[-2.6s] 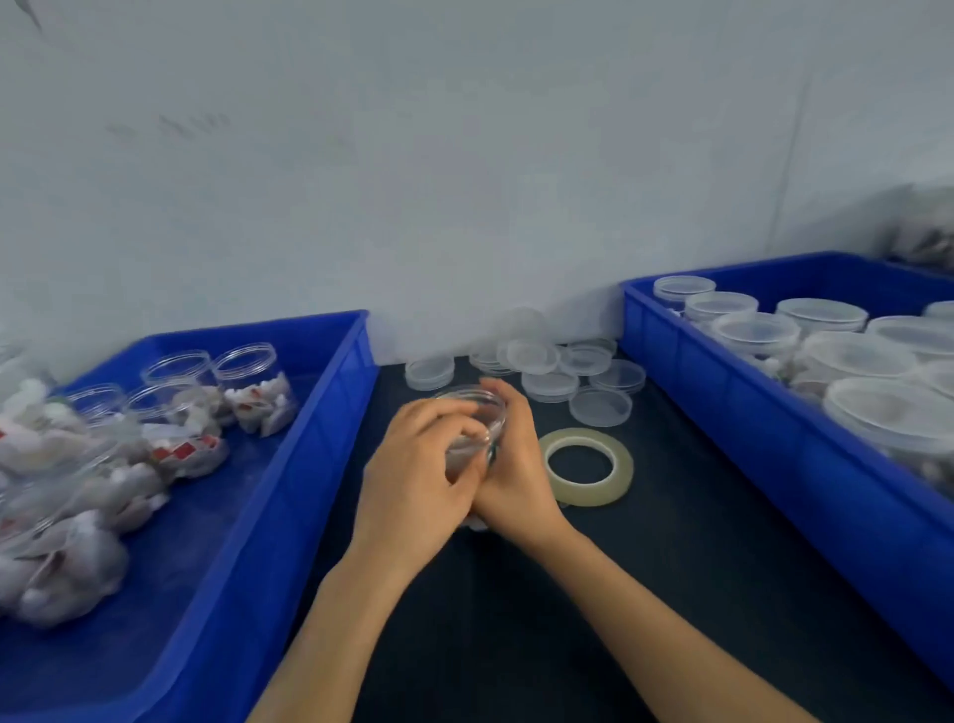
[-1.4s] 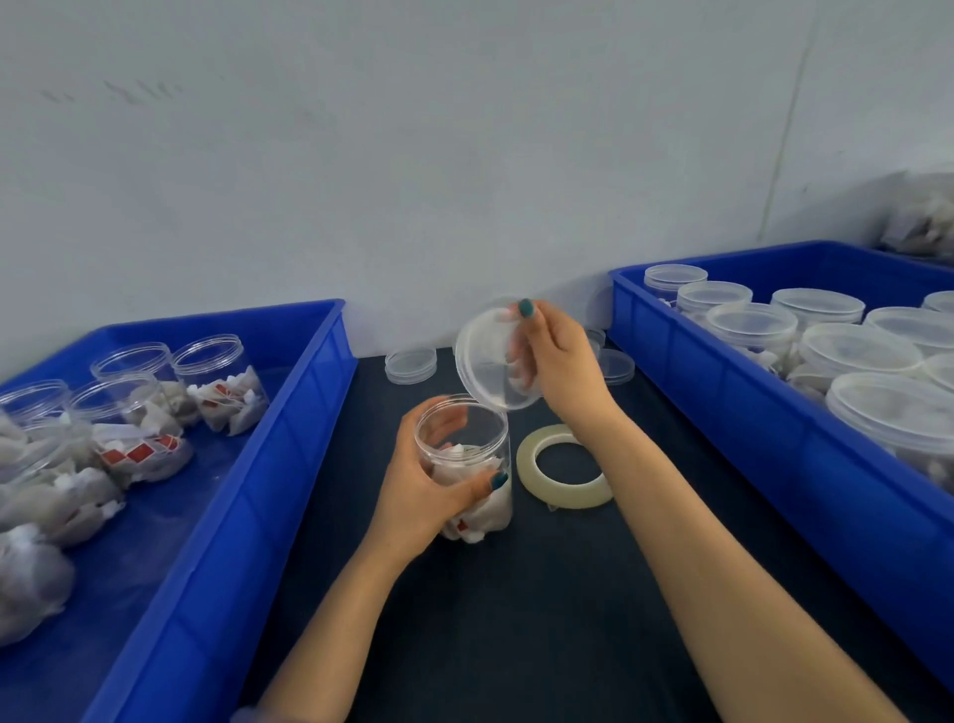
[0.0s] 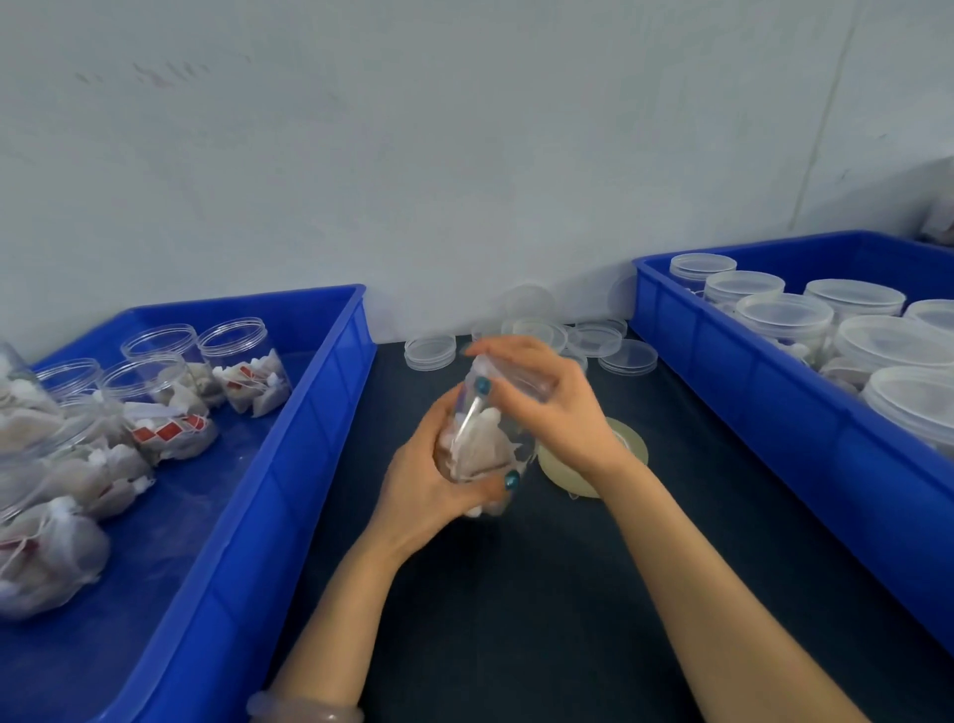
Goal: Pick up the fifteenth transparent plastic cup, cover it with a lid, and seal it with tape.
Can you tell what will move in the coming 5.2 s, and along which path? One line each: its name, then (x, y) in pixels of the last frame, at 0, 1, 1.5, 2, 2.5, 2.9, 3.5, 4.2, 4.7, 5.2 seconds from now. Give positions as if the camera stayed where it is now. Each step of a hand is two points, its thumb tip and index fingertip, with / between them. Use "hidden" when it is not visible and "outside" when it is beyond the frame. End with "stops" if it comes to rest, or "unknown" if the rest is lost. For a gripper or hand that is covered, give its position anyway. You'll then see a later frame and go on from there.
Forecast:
translucent plastic lid: (516, 374) (514, 383) (479, 393) (492, 383) stops
roll of clear yellowish tape: (595, 456) (595, 456) (583, 454) (594, 407) (565, 328) (545, 351) (547, 357) (574, 353) (565, 349) (568, 347)
left hand: (522, 481)/(474, 388) (533, 488)/(489, 398) (518, 464)/(457, 417) (527, 435)/(448, 358) (541, 384)/(524, 324) (491, 379)/(480, 369) (484, 377)/(474, 368) (443, 365)/(435, 350) (519, 397)/(495, 369) (484, 394)/(494, 372)
right hand: (481, 384)/(465, 355) (497, 398)/(472, 368) (572, 512)/(573, 439) (590, 380)/(590, 399) (552, 382)/(533, 343) (513, 404)/(513, 357) (516, 405)/(515, 362) (542, 383)/(552, 367) stops

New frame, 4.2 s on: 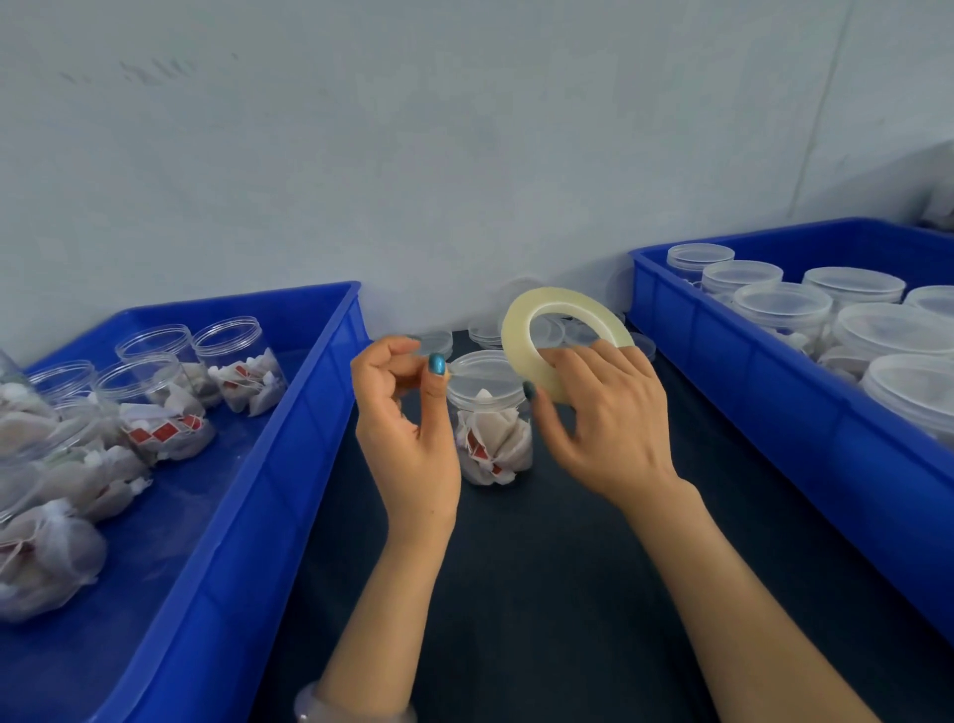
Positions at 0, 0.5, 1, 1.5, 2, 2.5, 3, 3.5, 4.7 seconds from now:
clear plastic cup of sachets: (490, 426) (490, 426) (490, 426) (490, 426) (490, 426) (490, 426) (490, 426) (490, 426) (465, 469)
translucent plastic lid: (486, 374) (486, 374) (486, 374) (486, 374) (486, 374) (486, 374) (486, 374) (486, 374) (471, 400)
roll of clear yellowish tape: (566, 346) (556, 342) (560, 341) (587, 339) (603, 353) (595, 358) (583, 361) (574, 362) (547, 395)
left hand: (435, 360)/(426, 345) (511, 392)/(488, 363) (477, 389)/(487, 367) (489, 397)/(493, 377) (464, 417)/(461, 398) (454, 413)/(450, 398) (475, 412)/(456, 416) (447, 392)/(433, 387) (484, 414)/(483, 380)
right hand: (536, 378)/(546, 361) (535, 380)/(537, 359) (540, 377)/(543, 360) (555, 363)/(596, 377) (560, 378)/(608, 394) (541, 382)/(592, 394) (543, 375)/(579, 383) (544, 373)/(574, 381) (543, 396)/(556, 419)

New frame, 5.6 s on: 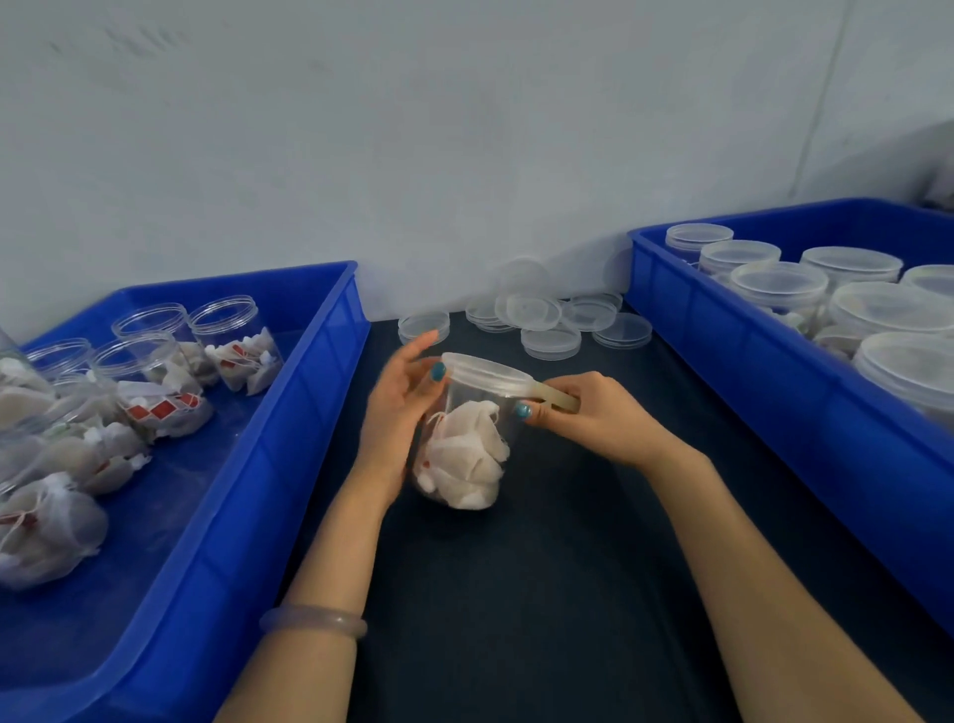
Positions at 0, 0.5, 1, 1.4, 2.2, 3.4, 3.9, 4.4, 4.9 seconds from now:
translucent plastic lid: (486, 374) (484, 369) (482, 371) (492, 372) (490, 373) (493, 377) (466, 378) (473, 388) (484, 381)
roll of clear yellowish tape: (552, 395) (546, 389) (554, 390) (564, 389) (548, 402) (547, 390) (532, 374) (529, 390) (522, 373)
left hand: (453, 363)/(451, 340) (511, 401)/(462, 331) (495, 392)/(477, 385) (498, 402)/(494, 387) (516, 391)/(488, 364) (479, 372)/(474, 337) (498, 402)/(462, 347) (501, 422)/(471, 342) (524, 398)/(482, 346)
right hand: (515, 398)/(531, 422) (525, 374)/(527, 410) (538, 372)/(554, 414) (535, 373)/(553, 401) (531, 382)/(508, 358) (529, 385)/(508, 348) (521, 386)/(499, 342) (512, 397)/(491, 358) (539, 388)/(489, 352)

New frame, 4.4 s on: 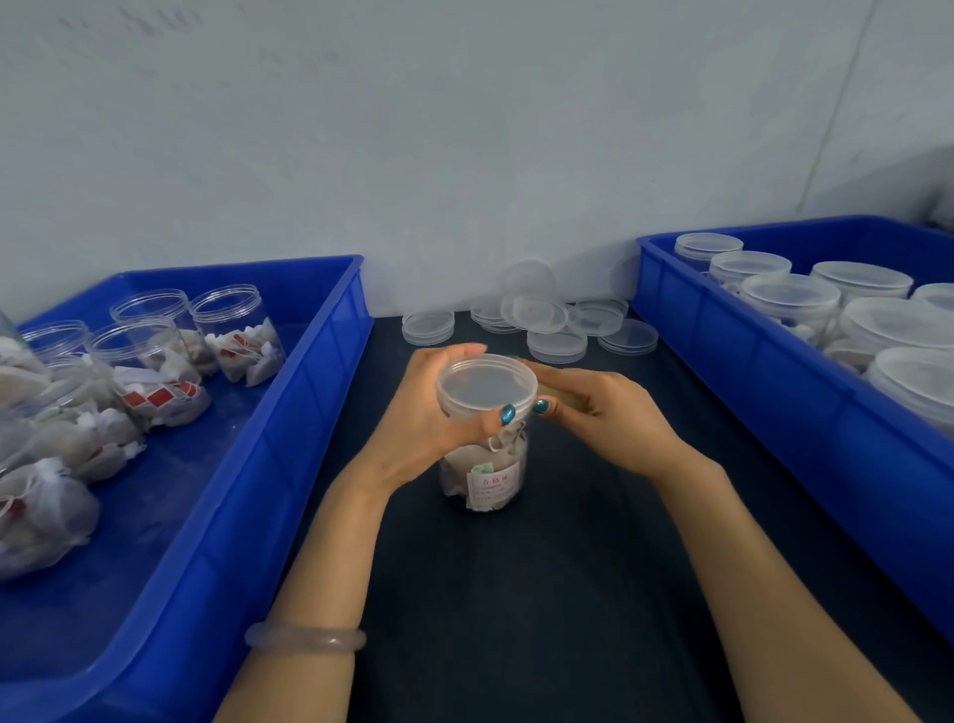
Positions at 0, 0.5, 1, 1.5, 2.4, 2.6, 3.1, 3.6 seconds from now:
clear plastic cup of sachets: (484, 446) (487, 455) (484, 452) (478, 461) (567, 339) (812, 235) (852, 277) (858, 277)
translucent plastic lid: (487, 386) (497, 380) (497, 373) (486, 390) (618, 280) (919, 187) (899, 211) (899, 204)
roll of clear yellowish tape: (560, 388) (541, 370) (556, 346) (533, 393) (676, 426) stops
left hand: (514, 422)/(482, 340) (536, 399)/(493, 345) (527, 384)/(494, 334) (522, 412)/(511, 377) (462, 398)/(481, 394) (501, 429)/(518, 416) (532, 465)/(551, 448) (526, 472)/(546, 458)
right hand: (526, 397)/(505, 357) (550, 390)/(501, 351) (550, 364)/(502, 342) (524, 392)/(508, 370) (602, 296)/(608, 278) (849, 174)/(897, 198) (827, 226)/(951, 206) (803, 244)/outside

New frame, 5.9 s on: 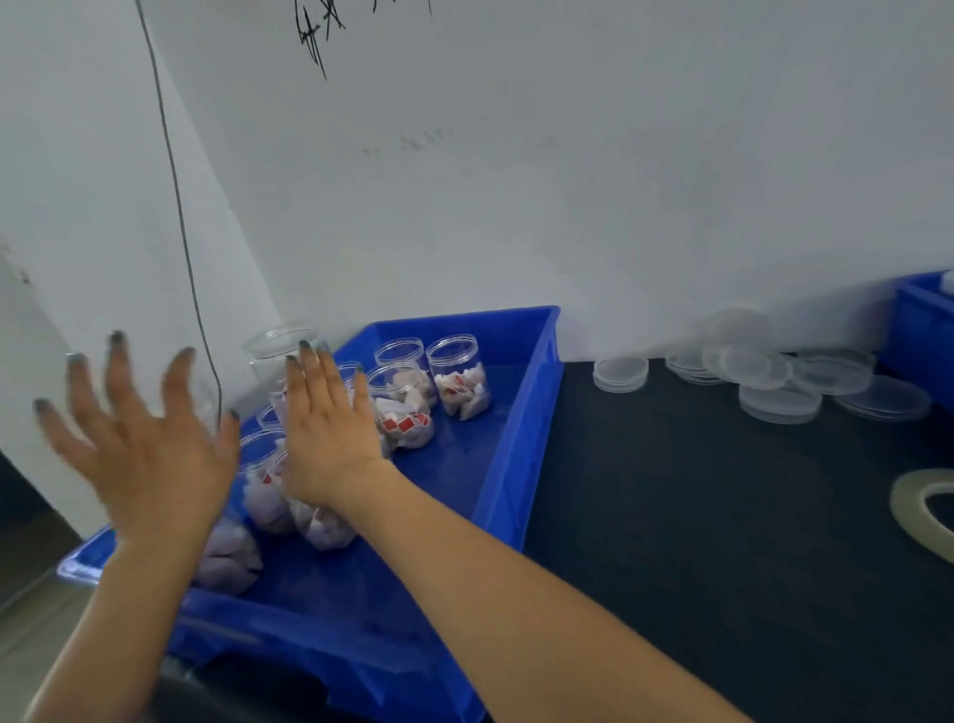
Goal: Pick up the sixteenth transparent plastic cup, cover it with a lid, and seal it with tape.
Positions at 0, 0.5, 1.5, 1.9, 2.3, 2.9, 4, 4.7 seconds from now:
clear plastic cup of sachets: (286, 365) (283, 360) (690, 418) (749, 465) (747, 463) (746, 469) (763, 486) (770, 501)
translucent plastic lid: (780, 400) (780, 400) (780, 400) (780, 395) (771, 396) (780, 389) (758, 425) (781, 410)
left hand: (197, 400)/(167, 345) (282, 427)/(227, 370) (708, 439)/(695, 418) (789, 521)/(717, 406) (790, 522)/(713, 421) (790, 517)/(709, 420) (815, 515)/(739, 426) (763, 458)/(797, 461)
right hand: (291, 448)/(294, 352) (292, 400)/(277, 331) (732, 413)/(712, 378) (789, 420)/(785, 390) (789, 411)/(790, 408) (812, 371)/(783, 356) (718, 429)/(715, 400) (781, 410)/(732, 389)

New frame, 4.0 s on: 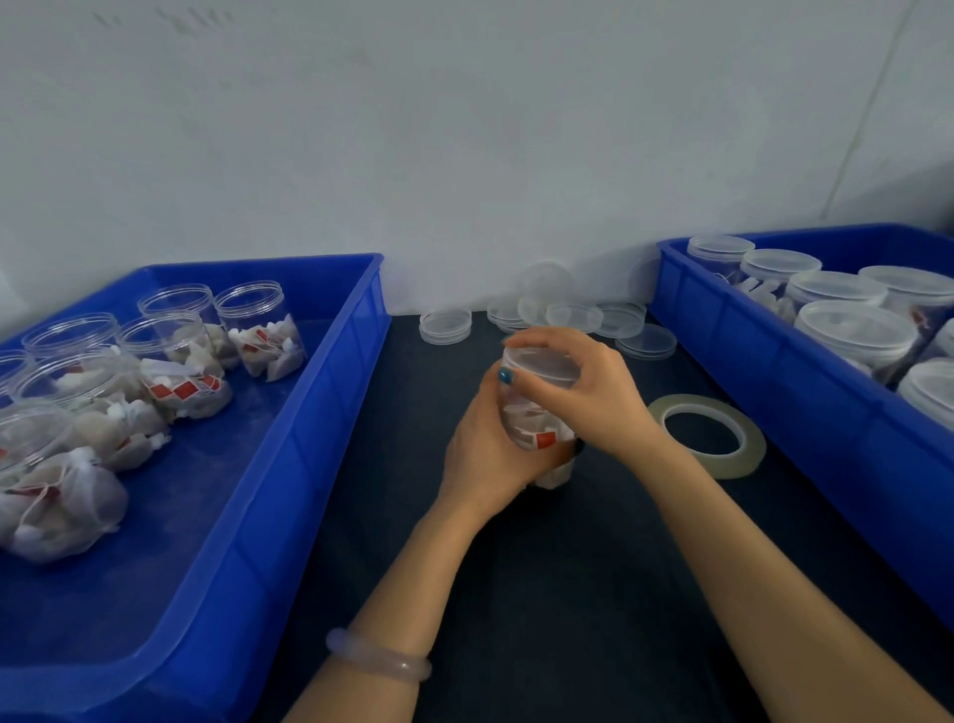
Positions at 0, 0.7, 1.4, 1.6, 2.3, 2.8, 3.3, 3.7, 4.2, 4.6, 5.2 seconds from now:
roll of clear yellowish tape: (705, 435) (705, 435) (705, 435) (705, 435) (643, 410) (598, 413) (585, 375) (573, 418) (598, 410) (553, 462) (557, 434)
clear plastic cup of sachets: (540, 419) (530, 430) (529, 411) (510, 413) (505, 413) (481, 415) stops
translucent plastic lid: (541, 364) (550, 345) (538, 358) (510, 364) (502, 370) (486, 373) stops
left hand: (583, 441)/(530, 367) (533, 392)/(568, 394) (575, 443)/(507, 371) (554, 429)/(479, 372) (555, 414)/(469, 337) (571, 402)/(569, 358) (584, 416)/(599, 377) (569, 397)/(558, 349) (539, 379)/(568, 395) (568, 412)/(560, 417) (557, 393)/(552, 362)
right hand: (508, 370)/(508, 341) (553, 346)/(516, 328) (517, 350)/(509, 331) (543, 387)/(562, 336) (627, 401)/(641, 424) (611, 388)/(599, 411) (603, 427)/(580, 380) (584, 424)/(565, 419) (662, 363)/(633, 385) (593, 408)/(580, 449) (593, 424)/(548, 445)

